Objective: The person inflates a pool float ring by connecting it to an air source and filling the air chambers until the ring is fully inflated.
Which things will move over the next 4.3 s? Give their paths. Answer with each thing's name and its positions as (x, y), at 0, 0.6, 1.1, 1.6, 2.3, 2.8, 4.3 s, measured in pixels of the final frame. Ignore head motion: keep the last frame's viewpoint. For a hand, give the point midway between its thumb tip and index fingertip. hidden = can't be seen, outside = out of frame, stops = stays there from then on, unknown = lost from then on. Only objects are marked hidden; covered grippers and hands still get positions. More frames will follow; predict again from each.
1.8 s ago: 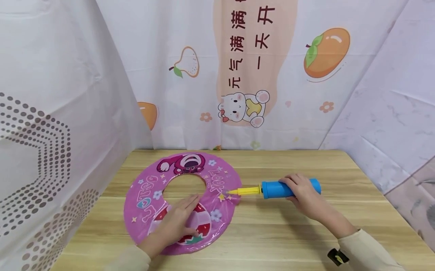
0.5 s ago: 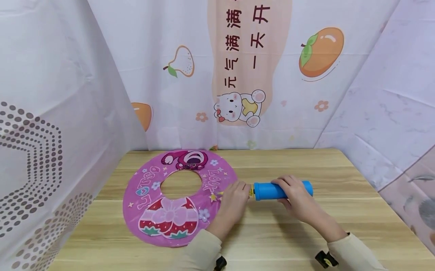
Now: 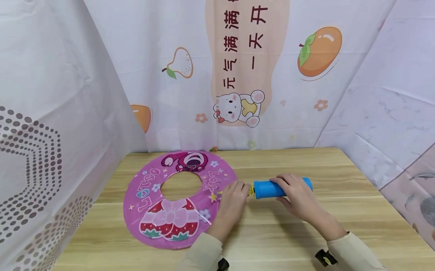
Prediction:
pink inflatable swim ring: (179, 203) (178, 202) (177, 202) (176, 201) (176, 200) (174, 199) (169, 199)
blue hand air pump with yellow nozzle: (268, 189) (268, 187) (269, 187) (277, 187) (266, 189) (279, 186) (280, 188)
left hand: (246, 190) (244, 188) (243, 188) (246, 188) (245, 188) (239, 186) (238, 192)
right hand: (273, 190) (273, 189) (275, 189) (286, 189) (271, 190) (290, 188) (290, 191)

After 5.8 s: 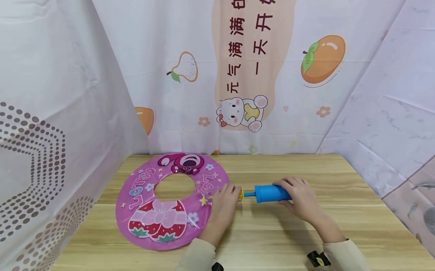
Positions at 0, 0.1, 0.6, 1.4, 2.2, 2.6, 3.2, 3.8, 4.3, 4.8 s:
blue hand air pump with yellow nozzle: (267, 193) (271, 193) (289, 194) (295, 192) (260, 193) (259, 194) (273, 189) (292, 187) (290, 188) (287, 187)
right hand: (275, 195) (281, 195) (304, 196) (309, 194) (267, 194) (266, 194) (283, 190) (306, 188) (305, 188) (298, 188)

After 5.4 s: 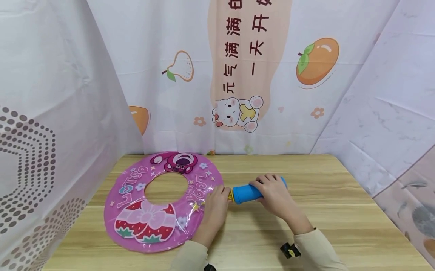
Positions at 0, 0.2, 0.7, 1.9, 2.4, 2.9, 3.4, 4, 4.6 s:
blue hand air pump with yellow nozzle: (246, 193) (246, 193) (254, 193) (269, 194) (247, 195) (247, 196) (254, 194) (277, 194) (281, 197)
right hand: (254, 194) (252, 194) (261, 193) (276, 195) (251, 197) (251, 197) (261, 195) (289, 195) (293, 198)

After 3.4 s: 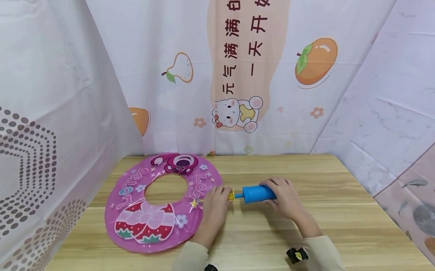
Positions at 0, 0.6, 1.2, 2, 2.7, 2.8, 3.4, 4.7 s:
blue hand air pump with yellow nozzle: (254, 194) (277, 194) (282, 196) (257, 196) (244, 197) (244, 197) (256, 196) (277, 195)
right hand: (261, 195) (289, 195) (293, 198) (263, 198) (248, 198) (249, 198) (262, 196) (286, 196)

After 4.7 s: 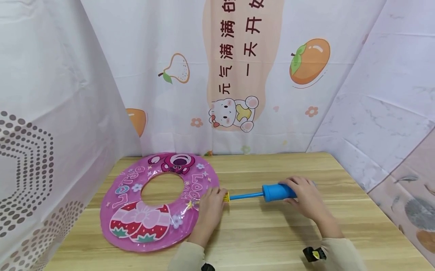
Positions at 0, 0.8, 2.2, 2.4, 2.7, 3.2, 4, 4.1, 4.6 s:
blue hand air pump with yellow nozzle: (272, 193) (238, 197) (273, 193) (274, 193) (268, 193) (246, 195) (240, 197) (243, 196) (263, 197)
right hand: (281, 193) (241, 199) (285, 193) (286, 194) (279, 195) (252, 197) (246, 197) (249, 198) (272, 197)

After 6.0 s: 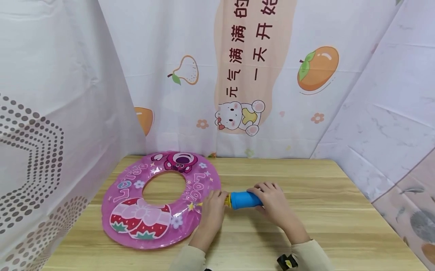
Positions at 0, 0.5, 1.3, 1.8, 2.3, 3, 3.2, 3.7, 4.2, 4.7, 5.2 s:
blue hand air pump with yellow nozzle: (243, 199) (244, 200) (270, 200) (277, 198) (253, 197) (243, 199) (245, 199) (262, 198) (277, 196) (276, 196) (251, 195)
right hand: (251, 201) (250, 202) (281, 202) (288, 200) (260, 199) (249, 200) (251, 200) (270, 199) (290, 198) (288, 197) (258, 196)

